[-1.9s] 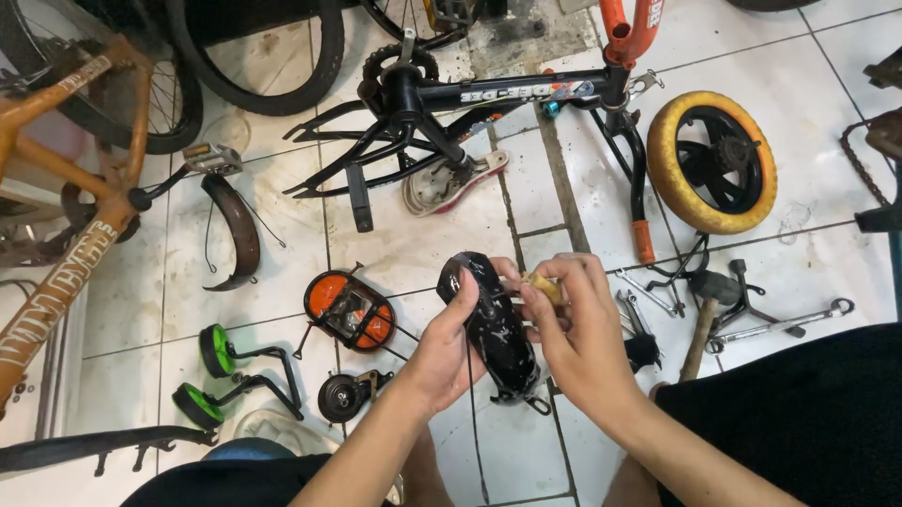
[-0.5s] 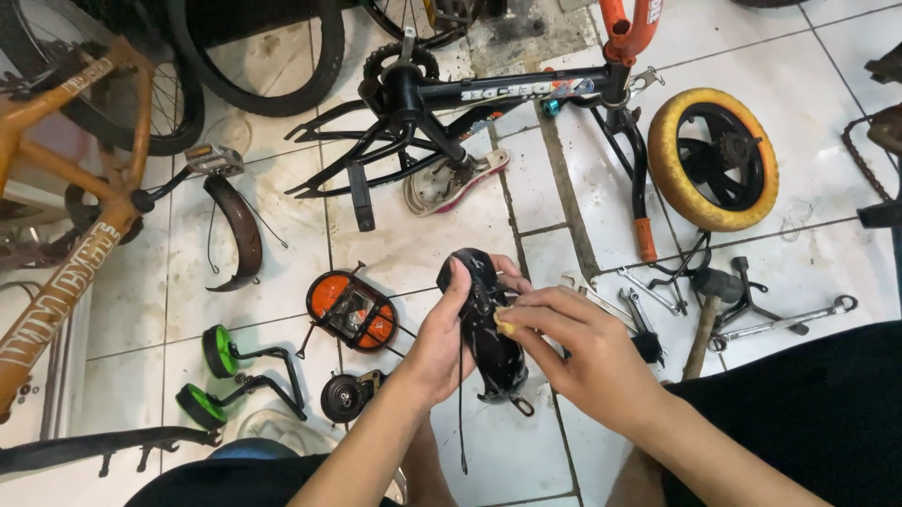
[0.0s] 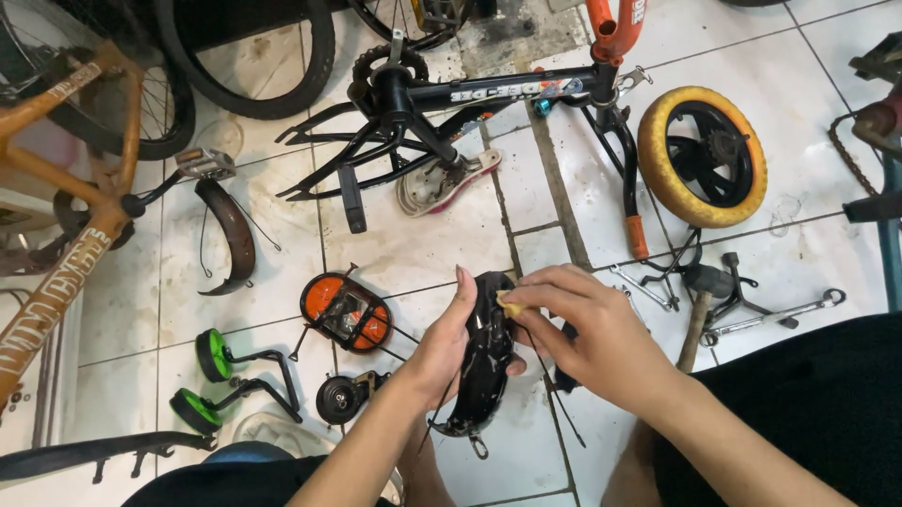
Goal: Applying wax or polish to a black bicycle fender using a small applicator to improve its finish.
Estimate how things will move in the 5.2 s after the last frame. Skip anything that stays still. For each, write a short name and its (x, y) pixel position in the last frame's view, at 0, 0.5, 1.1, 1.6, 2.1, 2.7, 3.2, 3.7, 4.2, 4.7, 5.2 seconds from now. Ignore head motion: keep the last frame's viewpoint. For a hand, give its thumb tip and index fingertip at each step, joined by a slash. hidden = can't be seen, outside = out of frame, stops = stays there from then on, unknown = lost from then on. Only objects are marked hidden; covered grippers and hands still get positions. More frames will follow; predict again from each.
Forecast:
black bicycle fender with wire stays: (485, 356) (488, 360) (476, 341) (437, 306) (428, 297) (437, 293) (436, 278) (428, 281) (446, 286) (447, 294) (447, 309)
small yellow applicator sponge: (509, 304) (502, 303) (478, 335) (477, 361) (487, 340) (491, 329) (494, 319) (487, 323) (498, 297) (498, 307) (472, 338)
left hand: (459, 267)/(529, 300) (457, 270)/(535, 304) (390, 263)/(485, 276) (330, 262)/(425, 259) (311, 279)/(398, 256) (326, 265)/(408, 248) (468, 286)/(439, 222) (413, 251)/(427, 232) (447, 262)/(457, 237) (425, 252)/(451, 246) (434, 260)/(466, 260)
right hand: (524, 322)/(510, 304) (513, 311)/(501, 305) (492, 340)/(473, 339) (497, 375)/(479, 368) (494, 350)/(485, 339) (493, 347)/(487, 318) (491, 334)/(493, 305) (508, 353)/(488, 336) (508, 319)/(500, 298) (508, 319)/(497, 300) (485, 355)/(473, 336)

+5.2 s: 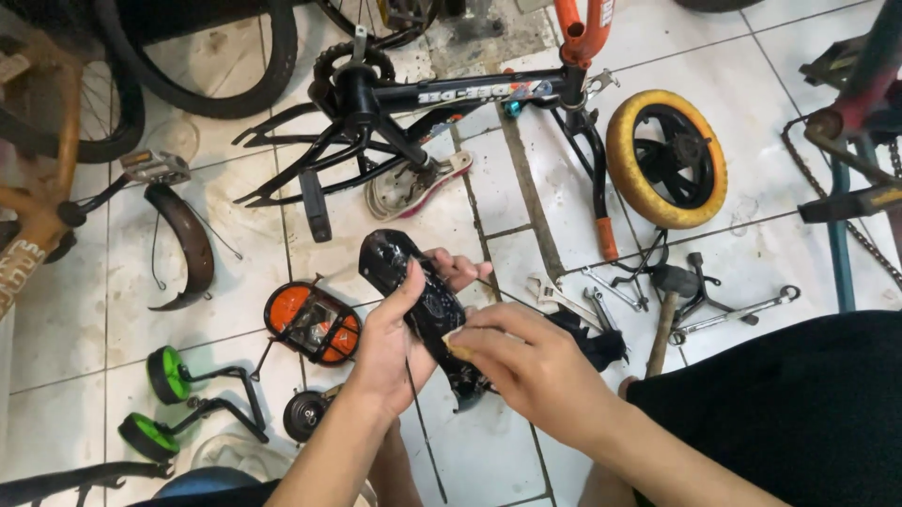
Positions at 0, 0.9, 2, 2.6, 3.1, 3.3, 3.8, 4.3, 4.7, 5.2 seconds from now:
black bicycle fender with wire stays: (428, 313) (438, 335) (455, 344) (480, 370) (467, 353) (452, 336) (410, 298) (388, 298) (397, 278) (401, 288)
small yellow applicator sponge: (455, 342) (437, 332) (477, 386) (484, 332) (487, 351) (479, 361) (499, 328) (509, 299) (514, 305) (535, 280)
left hand: (414, 262)/(447, 260) (414, 263)/(460, 272) (445, 278)/(472, 290) (439, 280)/(497, 301) (440, 276)/(504, 299) (421, 258)/(498, 289) (316, 257)/(407, 262) (243, 257)/(346, 254) (219, 274)/(297, 246) (225, 273)/(307, 252)
right hand: (469, 359)/(456, 340) (451, 344)/(436, 332) (481, 388)/(473, 387) (493, 349)/(483, 337) (510, 369)/(497, 361) (504, 378)/(485, 371) (500, 345)/(499, 339) (506, 319)/(501, 315) (504, 322)/(506, 315) (526, 289)/(527, 284)

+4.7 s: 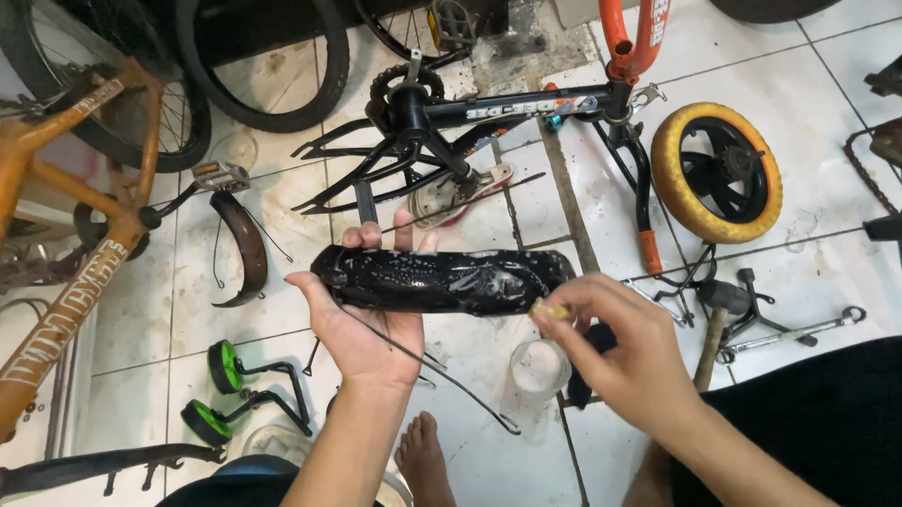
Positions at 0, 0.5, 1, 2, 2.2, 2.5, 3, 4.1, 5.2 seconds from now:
black bicycle fender with wire stays: (440, 280) (443, 290) (427, 294) (429, 299) (435, 295) (435, 299) (479, 324) (500, 391) (432, 390)
small yellow applicator sponge: (552, 311) (573, 289) (551, 305) (538, 332) (538, 323) (535, 325) (515, 336) (545, 324) (554, 296)
left hand: (280, 268)/(352, 246) (286, 267)/(360, 252) (271, 264)/(355, 250) (280, 271)/(366, 248) (296, 267)/(379, 251) (300, 269)/(382, 256) (428, 256)/(490, 278) (536, 370)/(546, 354) (557, 357)/(496, 305)
right hand: (542, 328)/(544, 321) (565, 297)/(565, 292) (551, 321)/(543, 312) (541, 351)/(530, 329) (544, 341)/(534, 327) (538, 335)/(531, 331) (526, 350)/(512, 334) (562, 345)/(541, 332) (555, 305)/(545, 299)

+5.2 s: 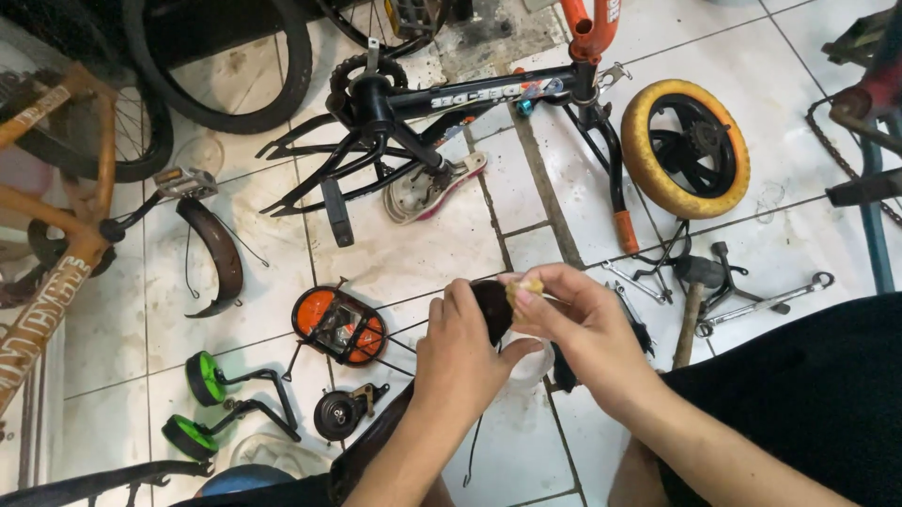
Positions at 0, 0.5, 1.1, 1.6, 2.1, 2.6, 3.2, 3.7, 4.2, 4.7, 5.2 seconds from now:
black bicycle fender with wire stays: (411, 392) (457, 408) (511, 409) (525, 408) (537, 399) (520, 393) (511, 385) stops
small yellow applicator sponge: (524, 289) (495, 309) (484, 306) (495, 285) (500, 279) (502, 282) (490, 325) (491, 282) (492, 313) (521, 274) (508, 368)
left hand: (535, 348)/(471, 300) (513, 334)/(467, 293) (497, 322)/(483, 307) (492, 347)/(485, 337) (498, 345)/(527, 327) (461, 287)/(528, 303) (472, 285)/(526, 301) (468, 281)/(519, 304) (467, 279)/(522, 301) (488, 281)/(521, 285) (473, 276)/(505, 276)
right hand: (525, 298)/(516, 293) (487, 315)/(491, 306) (485, 312)/(479, 297) (497, 290)/(494, 279) (504, 292)/(498, 278) (505, 294)/(506, 284) (505, 339)/(496, 329) (505, 300)/(500, 289) (496, 326)/(498, 319) (523, 278)/(522, 270) (504, 374)/(498, 379)

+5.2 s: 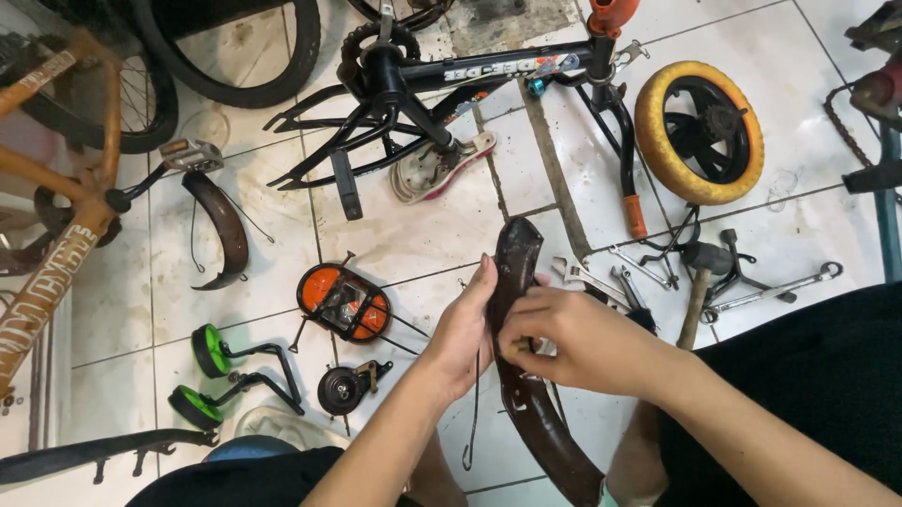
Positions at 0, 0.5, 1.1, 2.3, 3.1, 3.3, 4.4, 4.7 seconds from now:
black bicycle fender with wire stays: (519, 366) (505, 350) (471, 302) (442, 286) (426, 293) (428, 297) (421, 335) (442, 339)
small yellow applicator sponge: (519, 346) (489, 342) (505, 361) (502, 351) (507, 346) (507, 345) hidden hidden
left hand: (483, 255)/(514, 256) (487, 248)/(501, 237) (449, 230)/(462, 197) (423, 230)/(419, 189) (425, 223)/(411, 187) (426, 222)/(414, 190) (403, 283)/(391, 256) (443, 296)/(435, 269)
right hand: (514, 352)/(509, 357) (501, 344)/(491, 349) (509, 365)/(507, 370) (513, 355)/(517, 357) (524, 344)/(532, 350) (537, 345)/(527, 343) (516, 346)/(510, 340) (520, 347)/(517, 343)

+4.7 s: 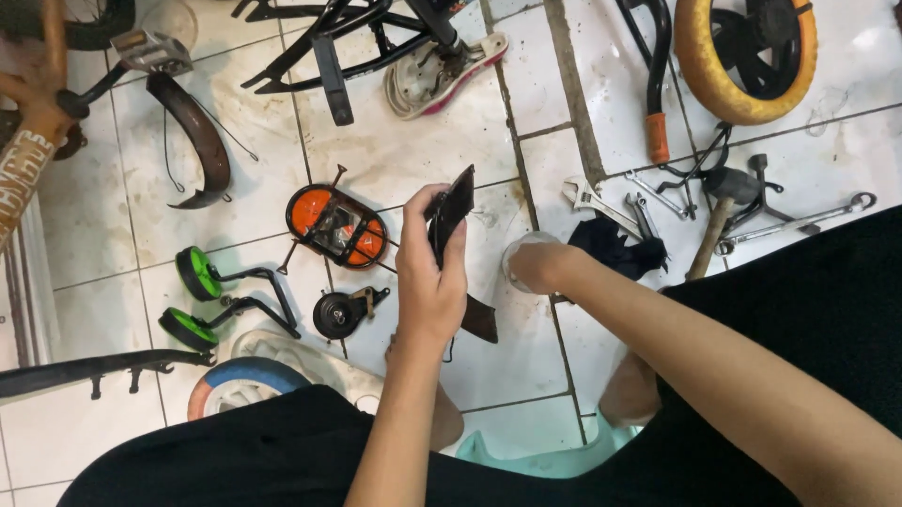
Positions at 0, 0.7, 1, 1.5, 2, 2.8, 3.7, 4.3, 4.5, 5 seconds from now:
black bicycle fender with wire stays: (454, 268) (459, 264) (455, 260) (474, 258) (475, 251) (461, 257) (456, 262) (449, 251) (448, 256) (443, 256)
small yellow applicator sponge: hidden hidden hidden hidden hidden hidden hidden (498, 266) (507, 282) (509, 287)
left hand: (456, 218)/(447, 186) (457, 206)/(448, 172) (455, 210)/(449, 172) (461, 202)/(453, 160) (456, 200)/(444, 154) (450, 195)/(443, 158) (453, 196)/(438, 160) (386, 205)/(396, 157) (364, 208)/(381, 165) (363, 219)/(383, 174)
right hand: (528, 277)/(524, 272) (544, 283)/(537, 283) (539, 280)/(544, 284) (542, 267)/(540, 279) (555, 263)/(550, 273) (554, 265)/(550, 273) (540, 281)/(550, 281) (504, 271)/(503, 268) (505, 292)/(522, 291) (508, 293)/(528, 292)

